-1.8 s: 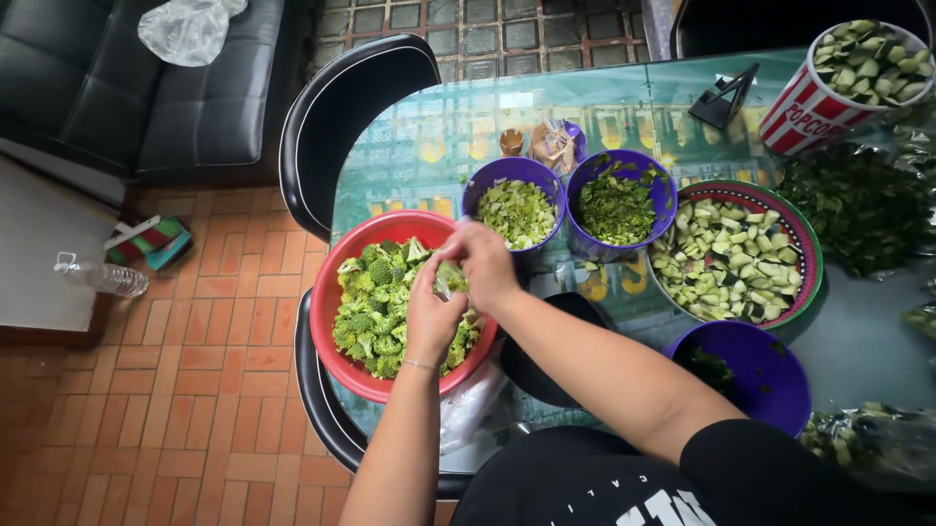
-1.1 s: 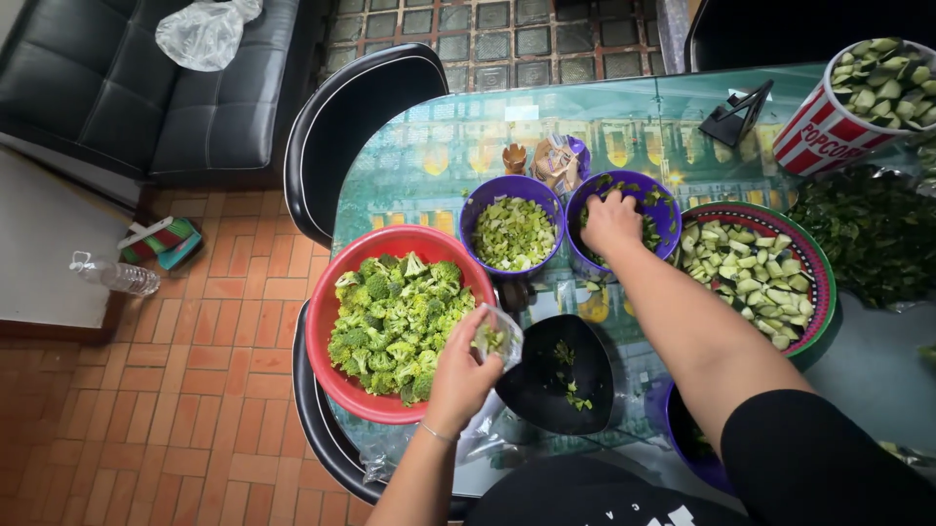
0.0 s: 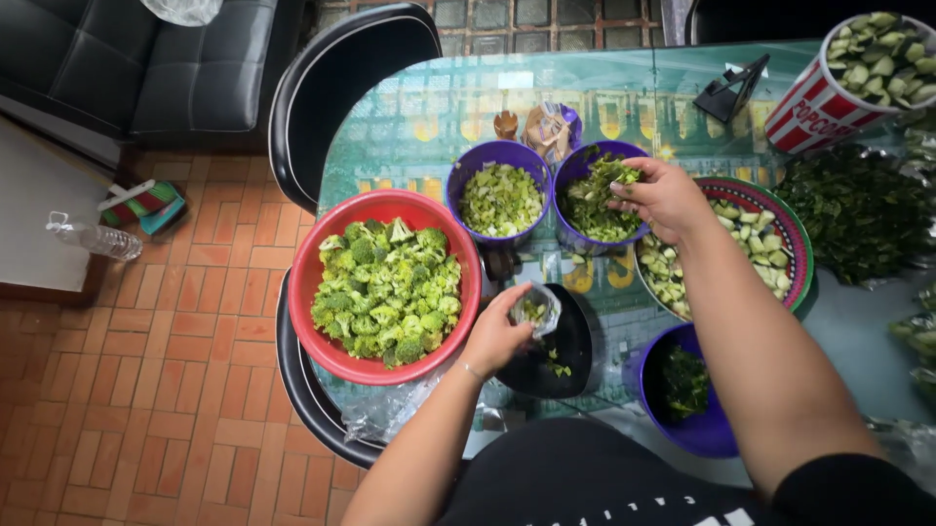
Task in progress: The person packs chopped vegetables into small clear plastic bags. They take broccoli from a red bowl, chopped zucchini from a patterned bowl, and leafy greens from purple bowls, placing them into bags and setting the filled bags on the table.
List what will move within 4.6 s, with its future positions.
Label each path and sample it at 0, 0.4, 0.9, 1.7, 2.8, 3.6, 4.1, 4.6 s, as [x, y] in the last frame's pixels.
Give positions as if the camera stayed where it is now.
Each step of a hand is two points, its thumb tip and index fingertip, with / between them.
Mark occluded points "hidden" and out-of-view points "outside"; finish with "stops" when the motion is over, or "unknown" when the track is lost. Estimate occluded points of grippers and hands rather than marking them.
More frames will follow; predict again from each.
small clear plastic bag: [537, 310] [531, 298] [540, 315] [545, 317] [534, 332] [536, 322] stops
handful of chopped leafy greens: [607, 180] [558, 282] [546, 308] [549, 311] hidden hidden hidden hidden
left hand: [532, 327]/[532, 284] [538, 322]/[531, 280] [543, 334]/[548, 286] [540, 338]/[543, 292] [510, 342]/[520, 306] [520, 342]/[526, 304] stops
right hand: [614, 191]/[621, 170] [567, 288]/[571, 262] [551, 319]/[549, 301] [563, 315]/[554, 297] [595, 203]/[586, 195] [642, 296]/[639, 264] [628, 304]/[639, 282] [664, 234]/[664, 244]

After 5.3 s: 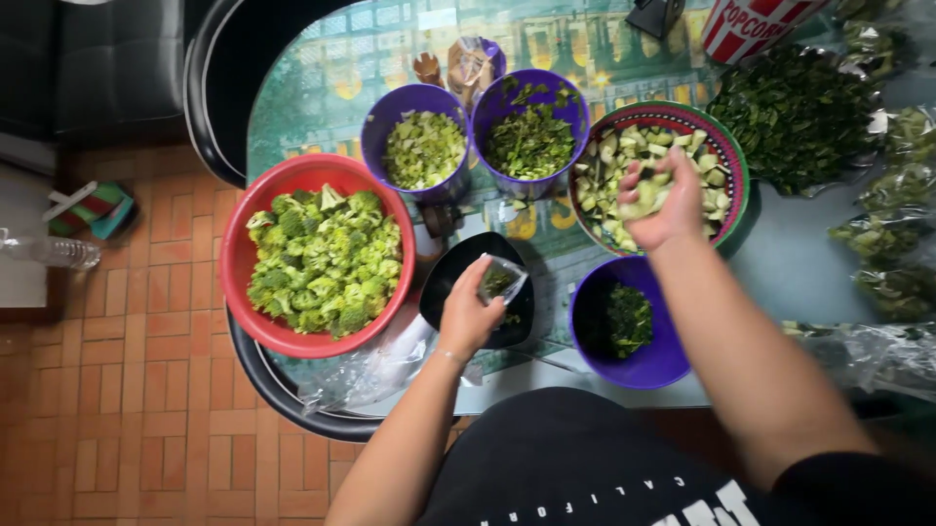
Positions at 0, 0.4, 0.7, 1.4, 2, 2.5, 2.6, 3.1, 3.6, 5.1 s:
small clear plastic bag: [502, 281] [496, 289] [496, 294] [494, 303] [491, 305] [494, 297] [496, 301] [491, 298] [495, 294] [611, 278]
handful of chopped zucchini: [645, 193] [513, 270] [510, 280] [504, 295] hidden hidden hidden hidden hidden hidden
left hand: [498, 299]/[490, 257] [510, 305]/[497, 255] [507, 306]/[499, 257] [505, 309]/[507, 257] [476, 312]/[497, 264] [477, 307]/[500, 263] [477, 309]/[499, 264] [477, 308]/[497, 260] [485, 304]/[502, 256] [577, 254]/[626, 197]
right hand: [663, 153]/[656, 170] [551, 231]/[522, 259] [544, 243]/[514, 264] [562, 239]/[542, 266] [613, 295]/[614, 280] [615, 285]/[616, 286] [613, 289]/[617, 287] [647, 300]/[649, 281] [646, 287]/[662, 257] [596, 271]/[611, 265]

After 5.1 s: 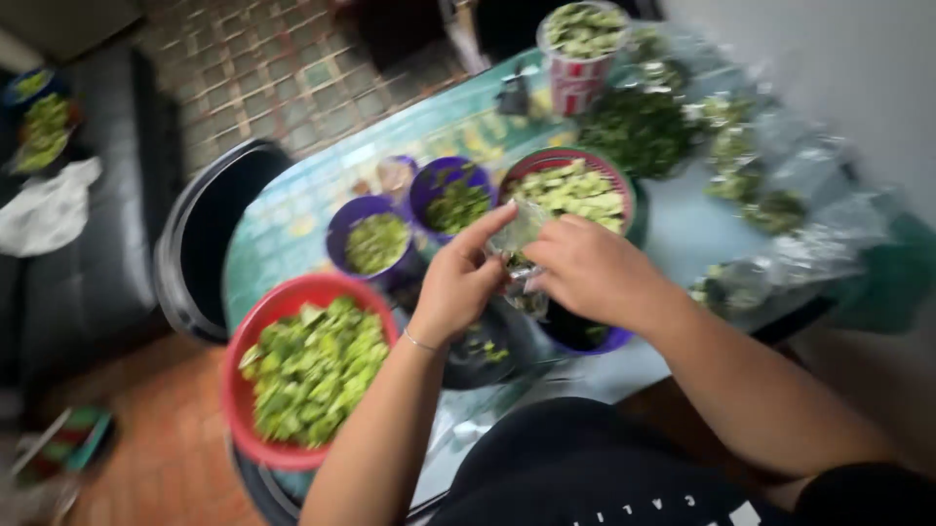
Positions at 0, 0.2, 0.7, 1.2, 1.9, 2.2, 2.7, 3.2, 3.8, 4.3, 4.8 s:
small clear plastic bag: [522, 256] [597, 256] [699, 298] [689, 324] [714, 292] stops
small clear plastic bag: hidden hidden hidden hidden hidden [436, 403] [437, 382] [454, 374] [473, 361] [465, 348] [494, 329]
left hand: [503, 258]/[516, 203] [589, 231]/[615, 166] [593, 288]/[600, 246] [507, 336]/[493, 290] [416, 407]/[419, 401] [432, 421]/[425, 415] [421, 378]/[416, 379] [441, 358]/[422, 326] [438, 402]/[437, 391] [401, 351]/[397, 365] [457, 339]/[454, 357]
right hand: [529, 271]/[538, 262] [593, 232]/[605, 235] [694, 280]/[701, 279] [708, 312]/[719, 314] [511, 336]/[509, 329] [463, 395]/[464, 390] [485, 379]/[488, 378] [482, 367]/[484, 339] [525, 320]/[520, 321] [534, 304]/[548, 294] [494, 347]/[497, 342]

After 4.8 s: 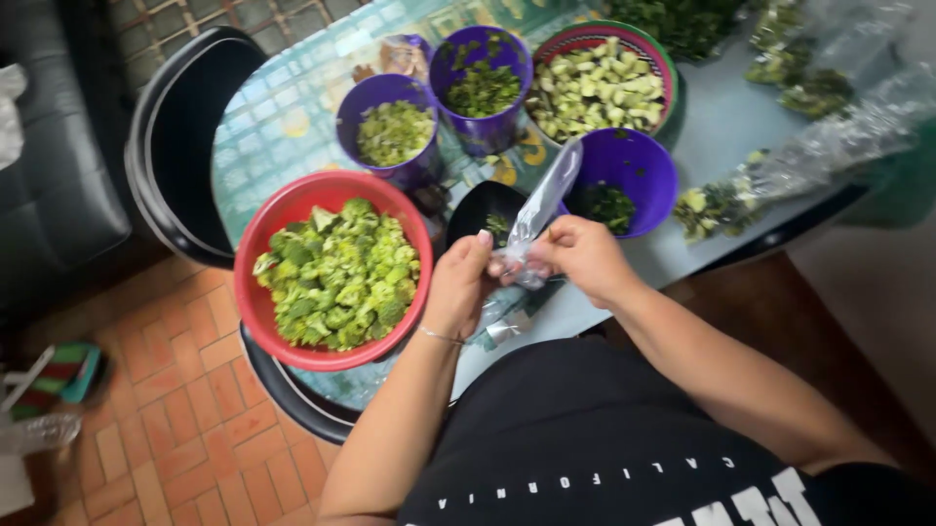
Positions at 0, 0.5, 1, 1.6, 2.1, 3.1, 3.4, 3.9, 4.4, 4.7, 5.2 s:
small clear plastic bag: [535, 226] [521, 230] [508, 255] [417, 319] [377, 309] [385, 271] [383, 268] [388, 267] [391, 265] [393, 260] [391, 242]
handful of broccoli florets: hidden hidden hidden [419, 256] [416, 255] [388, 274] hidden hidden hidden hidden hidden
handful of chopped celery: hidden hidden hidden hidden hidden hidden hidden hidden hidden [428, 173] [401, 172]
left hand: [499, 237]/[495, 256] [501, 251]/[505, 239] [495, 279]/[501, 258] [414, 356]/[408, 332] [371, 349]/[368, 323] [389, 296]/[368, 266] [387, 297]/[363, 260] [390, 300]/[370, 263] [388, 297]/[371, 258] [391, 291]/[374, 253] [397, 267]/[368, 232]
right hand: [532, 248]/[535, 242] [541, 233]/[537, 223] [505, 229]/[502, 222] [429, 260]/[410, 252] [428, 247]/[421, 260] [401, 289]/[374, 263] [387, 194]/[389, 185] [409, 212]/[432, 183] [401, 212]/[427, 187] [391, 175]/[414, 178] [387, 138]/[396, 152]

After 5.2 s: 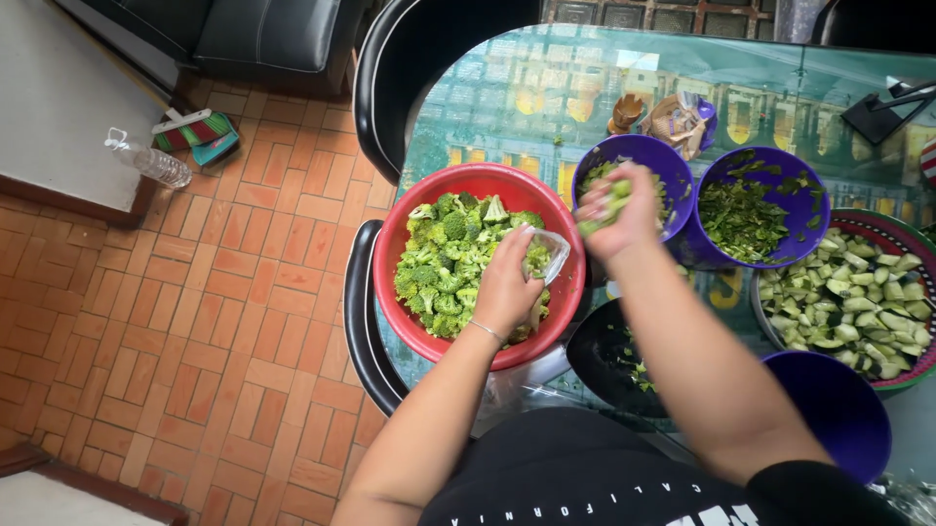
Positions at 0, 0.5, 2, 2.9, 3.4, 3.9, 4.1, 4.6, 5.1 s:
small clear plastic bag: [546, 256] [538, 253] [523, 255] [533, 225] [544, 238] [554, 242] [570, 256] [632, 342] [661, 370]
handful of chopped celery: [604, 205] [553, 243] hidden hidden hidden hidden hidden hidden hidden
handful of chopped celery: hidden hidden [631, 193] [635, 179] [541, 229] hidden hidden hidden hidden
left hand: [534, 280]/[533, 232] [540, 276]/[535, 226] [495, 255]/[516, 218] [518, 243]/[531, 197] [549, 253]/[544, 203] [544, 265]/[544, 214] [552, 282]/[560, 225] [601, 364]/[627, 303] [634, 390]/[660, 334]
right hand: [619, 168]/[615, 185] [587, 207]/[563, 231] [606, 199]/[609, 182] [625, 166]/[629, 155] [552, 231]/[541, 202] [619, 218]/[604, 217] [720, 212]/[711, 199] [682, 222]/[680, 195] [704, 238]/[691, 207]

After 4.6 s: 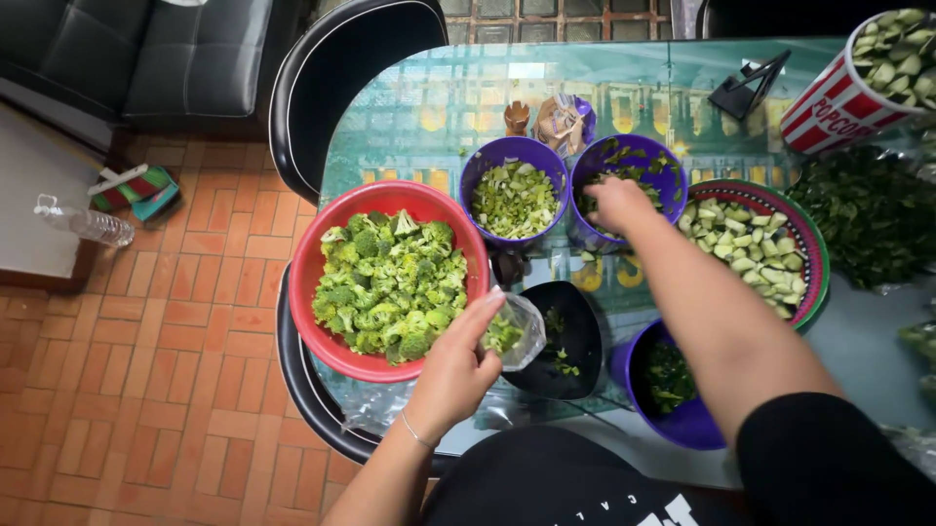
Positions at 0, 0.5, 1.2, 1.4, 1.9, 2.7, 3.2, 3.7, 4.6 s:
small clear plastic bag: [513, 330] [552, 354] [553, 360] [548, 358] [538, 338] [530, 343] [537, 330] [547, 346] [505, 267]
handful of chopped leafy greens: [597, 197] [598, 207] [605, 196] [612, 186] [602, 254] [532, 342] [533, 330] hidden hidden
left hand: [488, 355]/[504, 294] [531, 377]/[547, 320] [529, 379]/[544, 329] [527, 381]/[539, 329] [534, 359]/[528, 309] [527, 358]/[546, 312] [520, 354]/[547, 312] [524, 334]/[547, 324] [477, 271]/[477, 214]
right hand: [588, 218]/[585, 194] [603, 230]/[590, 203] [607, 209]/[608, 180] [614, 199]/[624, 176] [618, 267]/[620, 241] [547, 335]/[541, 336] [547, 327]/[553, 319] [584, 316]/[582, 299] [676, 328]/[676, 315]

